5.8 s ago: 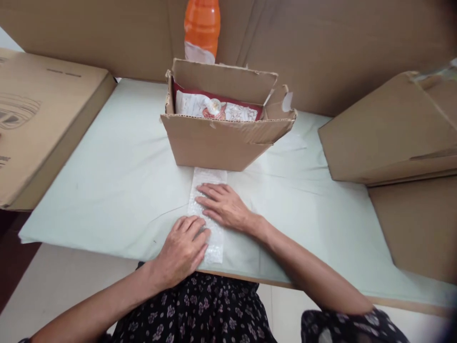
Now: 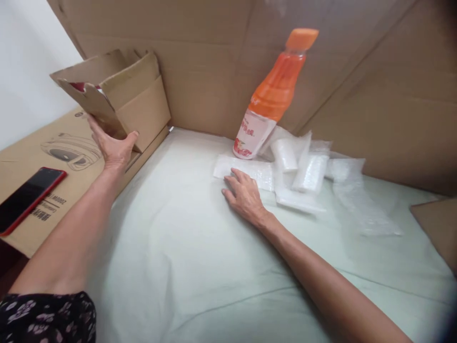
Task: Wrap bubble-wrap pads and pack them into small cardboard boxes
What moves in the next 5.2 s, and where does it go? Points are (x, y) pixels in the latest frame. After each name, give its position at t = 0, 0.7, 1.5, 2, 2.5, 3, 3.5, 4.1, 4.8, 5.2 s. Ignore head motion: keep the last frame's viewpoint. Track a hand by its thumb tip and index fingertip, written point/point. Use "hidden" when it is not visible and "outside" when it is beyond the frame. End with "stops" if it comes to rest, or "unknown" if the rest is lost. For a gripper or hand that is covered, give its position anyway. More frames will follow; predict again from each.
cardboard box with red-and-white snack pouch: (121, 103) (140, 110) stops
cardboard box with white carton: (439, 229) outside (434, 265) (292, 234) (273, 218) (291, 229) (318, 199) stops
long bubble-wrap strip: hidden hidden hidden hidden hidden (391, 309) (390, 313) outside outside outside
left hand: (141, 129)/(90, 111) (280, 229)/(274, 211) unknown
right hand: (226, 189)/(222, 179) outside unknown

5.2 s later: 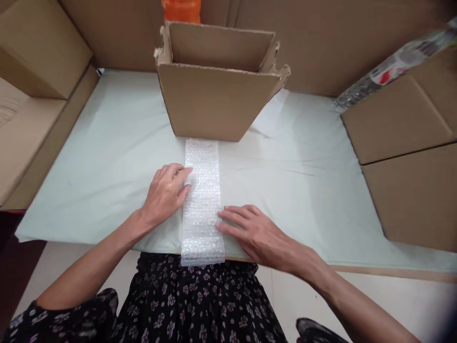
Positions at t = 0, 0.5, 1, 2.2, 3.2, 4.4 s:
cardboard box with white carton: (214, 86) (214, 86) (214, 86) (214, 86) (223, 82) (225, 82)
long bubble-wrap strip: (202, 202) (204, 190) (204, 186) (200, 185) outside (273, 68)
left hand: (187, 187)/(194, 175) (175, 200)/(179, 182) (190, 224)/(195, 206) (179, 202)/(169, 181) (184, 103)/(200, 65) (181, 87)/(202, 64)
right hand: (234, 235)/(213, 228) (218, 206)/(211, 196) (214, 221)/(209, 216) (207, 196)/(201, 189) (334, 31)/(343, 36) (281, 64)/(282, 51)

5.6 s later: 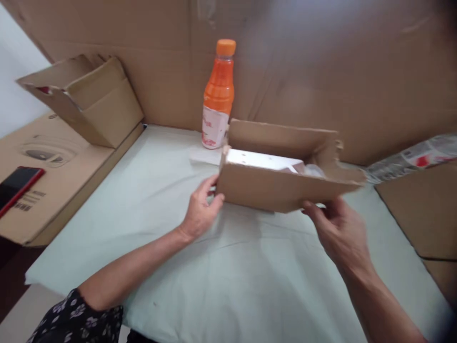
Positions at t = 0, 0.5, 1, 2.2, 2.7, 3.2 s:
cardboard box with white carton: (282, 173) (104, 166) (23, 150) hidden hidden hidden
long bubble-wrap strip: (313, 171) (140, 144) hidden hidden hidden hidden
cardboard box with purple-and-white packs: (443, 281) hidden hidden outside outside (275, 273)
left hand: (217, 194)/(216, 175) (67, 229)/(54, 215) (31, 199)/outside unknown
right hand: (295, 198)/(297, 196) (144, 170)/(145, 160) (88, 152)/(91, 128) outside outside outside

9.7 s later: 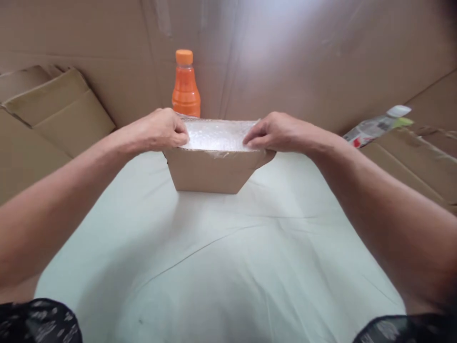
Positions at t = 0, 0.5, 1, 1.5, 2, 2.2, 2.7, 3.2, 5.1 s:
cardboard box with purple-and-white packs: (214, 160) (214, 160) (214, 160) (202, 161) (102, 133) (103, 128) stops
flat bubble-wrap sheet: (216, 135) (215, 145) (215, 145) (199, 152) (97, 120) (96, 113) hidden hidden hidden
cardboard box with red snack packets: (407, 162) (407, 162) (407, 162) (407, 162) (407, 162) (407, 162) (407, 162) (407, 162) (174, 181)
right hand: (249, 141)/(244, 142) (247, 134)/(254, 136) (281, 153)/(278, 155) (218, 176)/(226, 166) (128, 167)/(128, 153) (132, 174)/(128, 164) (180, 180)/(179, 175) (350, 211)/(352, 195) (210, 171)/(205, 173)

